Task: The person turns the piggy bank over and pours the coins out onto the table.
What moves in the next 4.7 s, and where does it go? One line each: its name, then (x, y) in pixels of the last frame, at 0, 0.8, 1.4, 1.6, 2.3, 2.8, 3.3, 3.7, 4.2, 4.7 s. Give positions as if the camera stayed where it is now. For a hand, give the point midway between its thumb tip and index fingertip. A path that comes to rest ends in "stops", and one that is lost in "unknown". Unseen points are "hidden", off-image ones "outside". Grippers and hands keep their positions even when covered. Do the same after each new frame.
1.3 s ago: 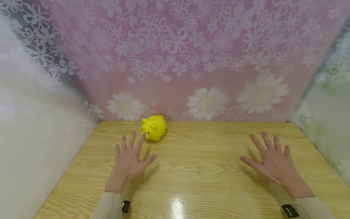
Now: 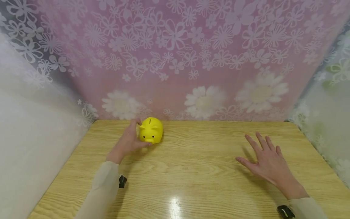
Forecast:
yellow piggy bank: (151, 130) (151, 132) (157, 134) (162, 134) (184, 147) (189, 152) (194, 147) (198, 144) (198, 147) (194, 151)
left hand: (150, 133) (156, 134) (162, 136) (167, 136) (186, 148) (191, 152) (192, 145) (194, 147) (197, 147) (196, 140)
right hand: (244, 145) (245, 146) (237, 146) (231, 147) (202, 155) (202, 159) (208, 152) (211, 146) (210, 144) (206, 142)

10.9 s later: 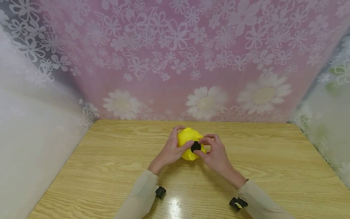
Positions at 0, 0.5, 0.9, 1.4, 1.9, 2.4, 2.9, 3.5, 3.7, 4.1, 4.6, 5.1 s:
yellow piggy bank: (191, 144) (190, 143) (190, 143) (190, 143) (190, 143) (190, 143) (190, 145) (191, 146) (192, 147) (191, 148) (191, 148) (194, 150)
round black plug: (196, 147) (196, 149) (195, 149) (200, 147) (210, 147) (225, 144) (232, 143) (235, 143) stops
right hand: (200, 148) (202, 152) (199, 149) (202, 148) (212, 145) (229, 143) (235, 142) (238, 142) (238, 143) (238, 145) (237, 142) (215, 138)

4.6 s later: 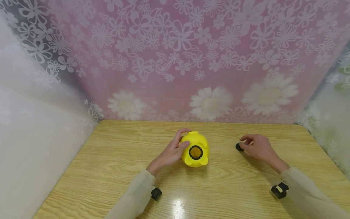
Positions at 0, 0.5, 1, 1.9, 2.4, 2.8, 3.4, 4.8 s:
yellow piggy bank: (195, 149) (198, 151) (198, 152) (197, 142) (196, 142) (198, 143) (200, 144) (201, 133)
left hand: (195, 136) (198, 137) (197, 137) (195, 127) (195, 131) (198, 133) (201, 135) (199, 142)
right hand: (241, 143) (219, 139) (211, 144) (210, 147) (213, 136) (209, 135) (211, 136) (213, 143)

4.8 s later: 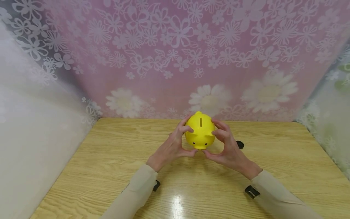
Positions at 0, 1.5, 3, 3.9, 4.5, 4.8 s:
yellow piggy bank: (200, 131) (199, 144) (198, 131) (199, 129) (199, 132) (199, 136)
left hand: (198, 140) (198, 128) (197, 138) (196, 140) (197, 139) (197, 132)
right hand: (212, 142) (209, 130) (209, 138) (211, 142) (211, 140) (210, 134)

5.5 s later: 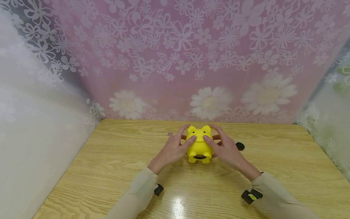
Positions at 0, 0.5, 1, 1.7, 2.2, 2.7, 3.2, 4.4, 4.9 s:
yellow piggy bank: (199, 144) (199, 146) (199, 145) (199, 131) (199, 128) (199, 127) (199, 129) (199, 138) (200, 142)
left hand: (197, 131) (197, 131) (198, 131) (199, 133) (197, 139) (196, 144) (196, 143) (197, 130) (197, 128)
right hand: (209, 132) (209, 131) (209, 132) (209, 132) (212, 140) (211, 145) (211, 145) (210, 132) (210, 131)

